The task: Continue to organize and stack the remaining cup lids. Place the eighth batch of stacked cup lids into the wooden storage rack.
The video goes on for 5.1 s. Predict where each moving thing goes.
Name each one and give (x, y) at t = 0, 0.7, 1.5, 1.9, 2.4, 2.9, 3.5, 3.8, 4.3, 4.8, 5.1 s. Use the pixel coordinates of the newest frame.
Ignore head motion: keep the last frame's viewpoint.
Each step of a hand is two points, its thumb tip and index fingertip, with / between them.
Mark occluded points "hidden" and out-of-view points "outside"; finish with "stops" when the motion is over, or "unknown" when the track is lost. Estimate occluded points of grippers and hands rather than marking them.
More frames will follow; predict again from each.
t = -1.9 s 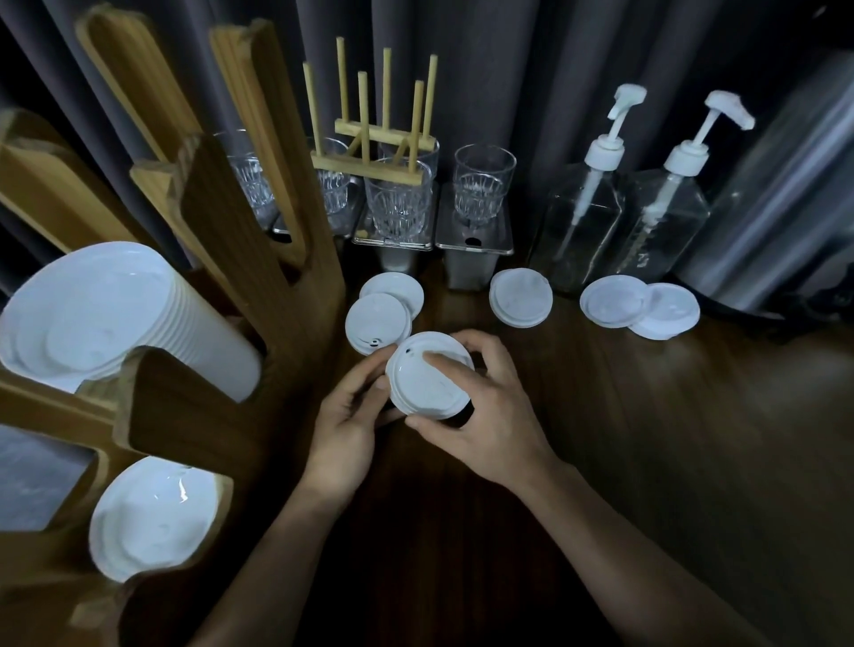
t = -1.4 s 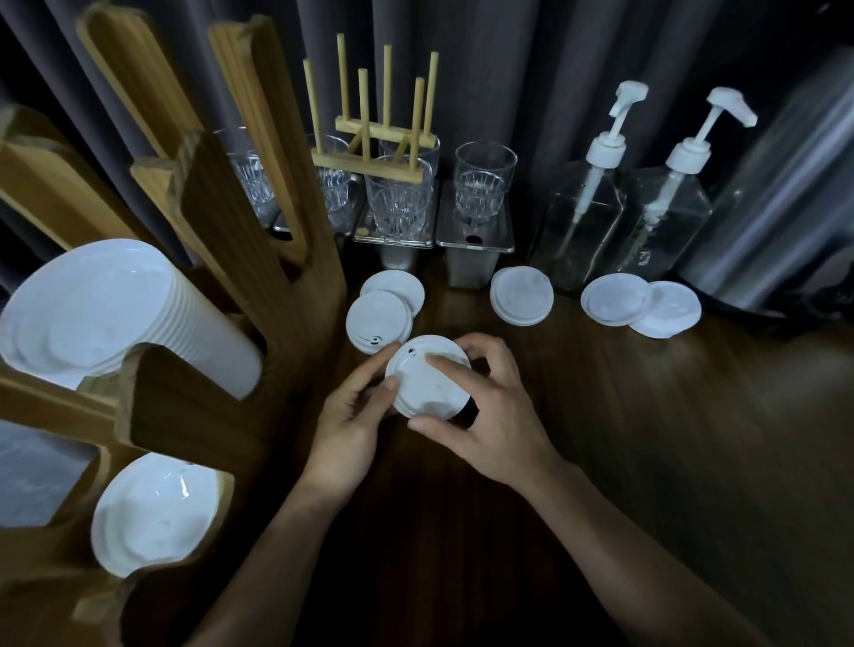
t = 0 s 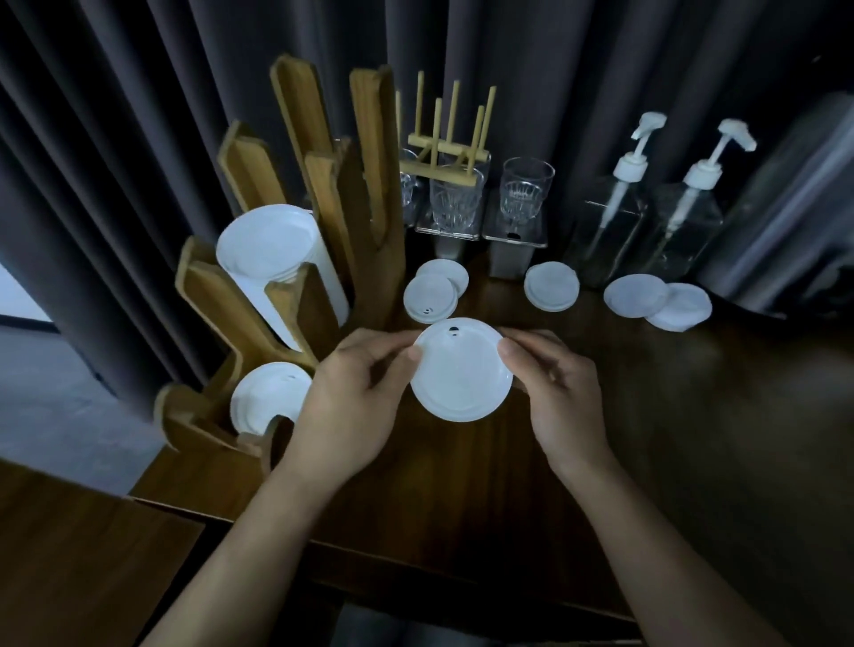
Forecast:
stack of white cup lids: (460, 370) (216, 377) (251, 384) (260, 390) stops
left hand: (412, 345)/(426, 325) (173, 333)/(195, 322) (222, 349)/(235, 349) (229, 364)/(239, 364) (231, 371)/(239, 368) (234, 369)/(243, 366) (233, 368)/(240, 364) (234, 375)/(239, 364) stops
right hand: (503, 346)/(491, 329) (290, 356)/(281, 335) (296, 367)/(303, 366) (301, 375)/(310, 373) (299, 378)/(303, 382) (297, 373)/(299, 389) (299, 383)/(304, 379) stops

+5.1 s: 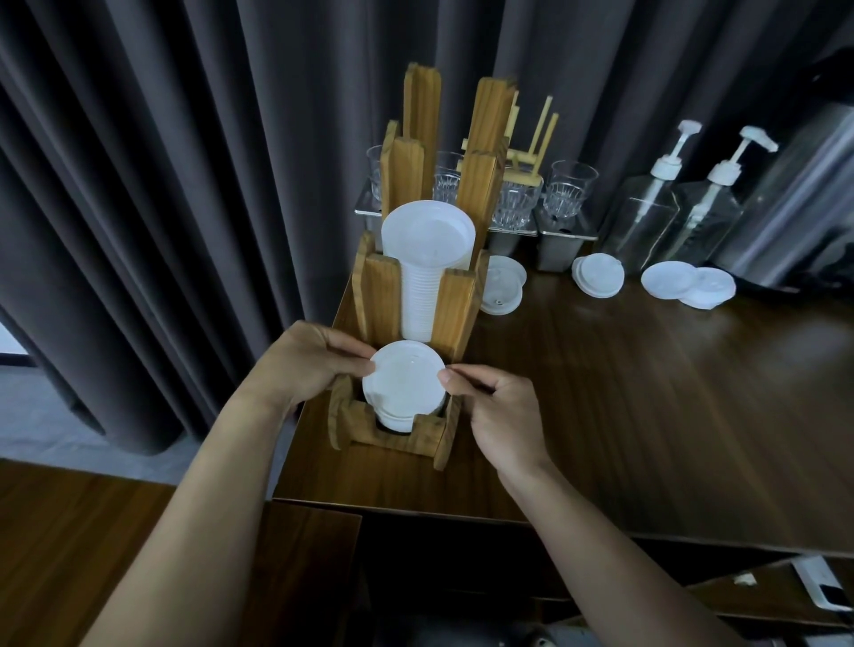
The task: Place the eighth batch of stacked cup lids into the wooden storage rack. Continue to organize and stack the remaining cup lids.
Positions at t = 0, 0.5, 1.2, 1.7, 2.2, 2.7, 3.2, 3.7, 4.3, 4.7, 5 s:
small stack of white cup lids: (500, 293) (500, 293) (500, 293) (500, 293) (500, 293) (500, 293) (506, 286) (520, 277) (554, 275) (563, 271) (567, 269)
left hand: (374, 368)/(380, 355) (375, 367)/(378, 359) (366, 341)/(370, 342) (502, 322)/(512, 325) (574, 330)/(561, 314) (548, 326)/(511, 291) (528, 314)/(487, 272) (520, 313)/(501, 273) (539, 284)/(517, 271) (522, 304)/(498, 283) (516, 302)/(503, 272)
right hand: (444, 371)/(444, 363) (447, 372)/(446, 363) (466, 355)/(460, 357) (560, 318)/(554, 305) (609, 331)/(604, 311) (584, 326)/(578, 302) (542, 307)/(535, 271) (544, 306)/(537, 268) (568, 275)/(564, 282) (573, 274)/(575, 282) (577, 271)/(577, 283)

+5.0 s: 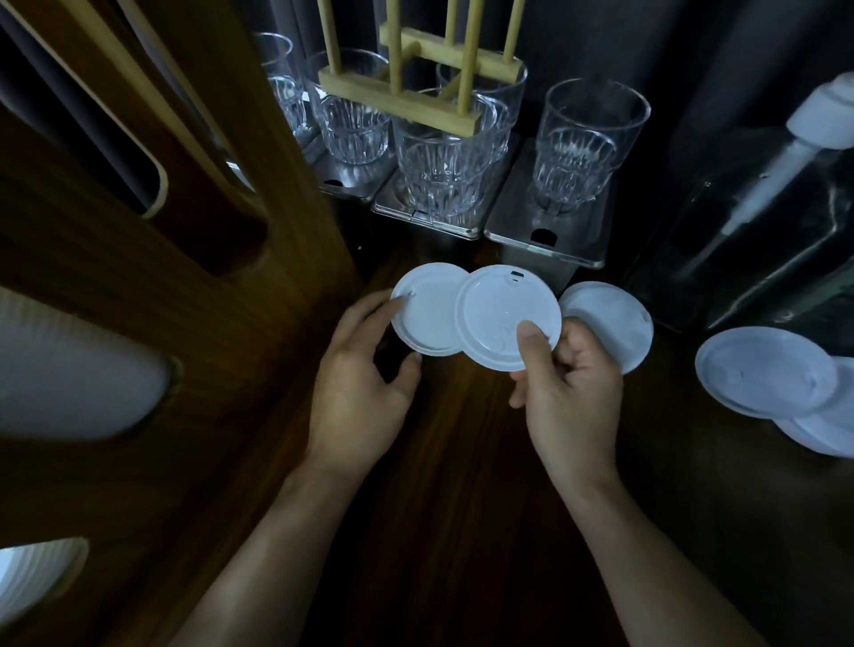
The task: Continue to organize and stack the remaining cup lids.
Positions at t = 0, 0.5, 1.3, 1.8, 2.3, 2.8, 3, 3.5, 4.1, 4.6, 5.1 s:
small stack of white cup lids: (508, 317) (500, 335) (466, 352) (470, 352) (471, 356) (464, 359) (471, 357) (528, 377) (564, 386) (565, 380) (555, 381)
white cup lid: (432, 310) (429, 307) (462, 348) hidden hidden hidden hidden hidden hidden hidden hidden
left hand: (410, 354)/(399, 296) (401, 335)/(399, 303) (408, 329)/(417, 310) (415, 336)/(434, 309) (428, 344)/(435, 311) (424, 332)/(433, 303) (423, 330)/(435, 300) (483, 358)/(494, 323) (525, 369)/(540, 333) (519, 357)/(535, 329) (514, 343)/(521, 340)
right hand: (529, 325)/(523, 351) (519, 337)/(517, 357) (490, 340)/(501, 317) (490, 343)/(505, 314) (508, 330)/(503, 302) (499, 338)/(496, 308) (508, 337)/(508, 308) (574, 356)/(577, 327) (599, 369)/(605, 360) (606, 366)/(610, 351) (591, 380)/(600, 340)

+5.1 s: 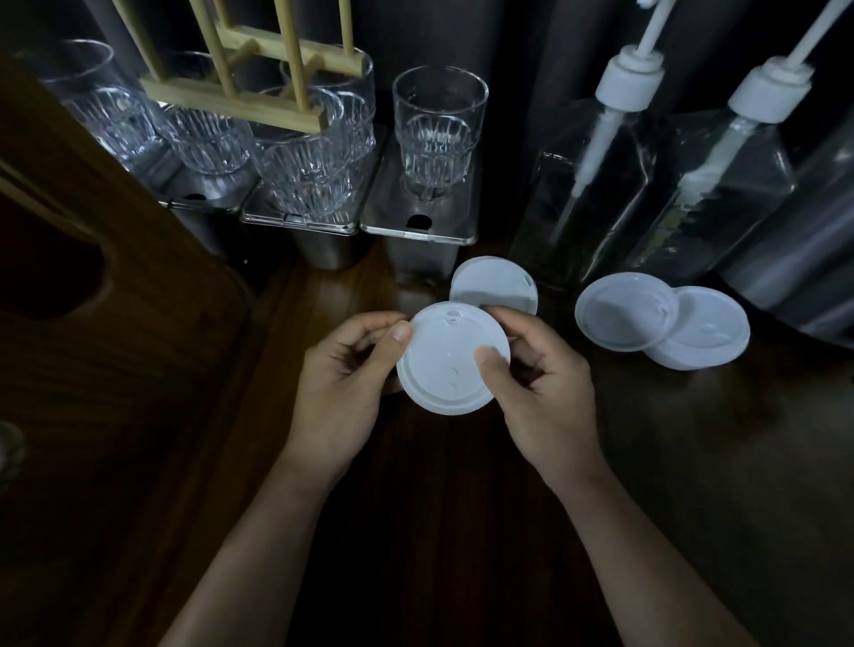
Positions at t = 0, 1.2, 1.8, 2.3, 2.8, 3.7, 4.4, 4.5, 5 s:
small stack of white cup lids: (452, 358) (450, 357) (448, 349) (471, 345) (476, 345) (453, 354) (452, 353) stops
left hand: (403, 330)/(412, 326) (418, 339)/(421, 378) (429, 371)/(426, 300) unknown
right hand: (484, 350)/(486, 311) (427, 411)/(475, 295) (438, 384)/(479, 291) (472, 360)/(483, 293) (478, 362)/(484, 291) (468, 349)/(460, 301) (449, 383)/(474, 290) (446, 388)/(478, 289) (434, 390)/(478, 297)

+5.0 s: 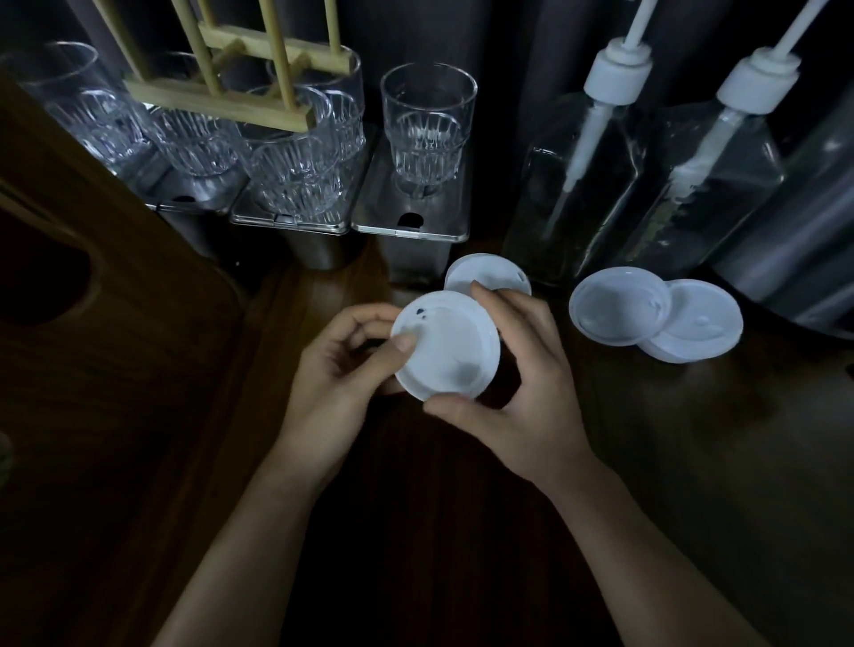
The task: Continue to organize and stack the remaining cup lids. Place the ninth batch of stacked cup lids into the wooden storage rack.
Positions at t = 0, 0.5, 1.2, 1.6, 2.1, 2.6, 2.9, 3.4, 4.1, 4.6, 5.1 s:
small stack of white cup lids: (444, 345) (413, 328) (416, 327) (400, 313) (428, 329) (418, 348) (414, 384) (272, 629) hidden hidden outside
white cup lid: (488, 276) (488, 276) (493, 316) (444, 328) (425, 328) hidden hidden hidden hidden hidden hidden
left hand: (421, 338)/(410, 317) (370, 315)/(376, 307) (377, 318)/(380, 298) (373, 318)/(375, 281) (372, 320)/(394, 285) (366, 333)/(396, 292) (365, 351)/(384, 309) (169, 532)/(229, 473) unknown
right hand: (428, 388)/(471, 294) (449, 356)/(481, 279) (450, 354)/(526, 255) (429, 378)/(477, 294) (432, 385)/(462, 290) (430, 409)/(444, 298) (463, 363)/(453, 309) (398, 505)/(357, 473) unknown

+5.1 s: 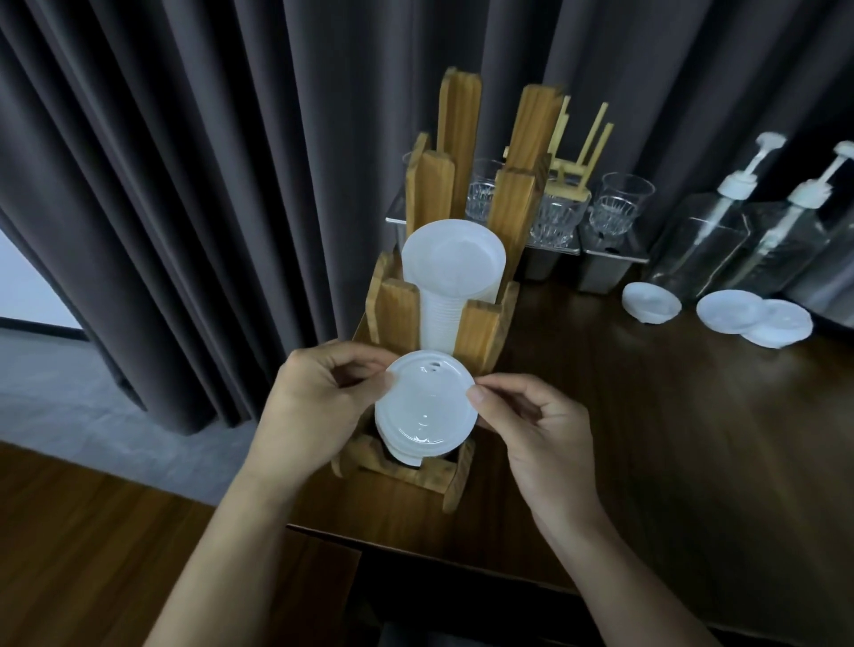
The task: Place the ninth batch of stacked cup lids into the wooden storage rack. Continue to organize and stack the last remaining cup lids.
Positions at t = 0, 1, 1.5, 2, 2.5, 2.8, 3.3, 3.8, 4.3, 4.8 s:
white cup lid: (651, 302) (651, 302) (651, 302) (651, 302) (651, 302) (651, 302) (651, 302) (651, 302) (648, 302) (681, 309)
left hand: (388, 376)/(400, 363) (389, 373)/(400, 368) (384, 380)/(395, 375) (389, 362)/(393, 358) (568, 375)/(574, 373) (660, 359)/(665, 353) (672, 344)/(664, 329) (655, 333)/(642, 306) (648, 318)/(650, 314) (709, 334)/(708, 329)
right hand: (474, 390)/(474, 382) (471, 392)/(471, 384) (464, 393)/(465, 388) (488, 383)/(485, 382) (594, 353)/(586, 343) (690, 346)/(684, 335) (731, 357)/(728, 344) (707, 336)/(699, 326) (703, 314)/(698, 309) (715, 309)/(718, 299)

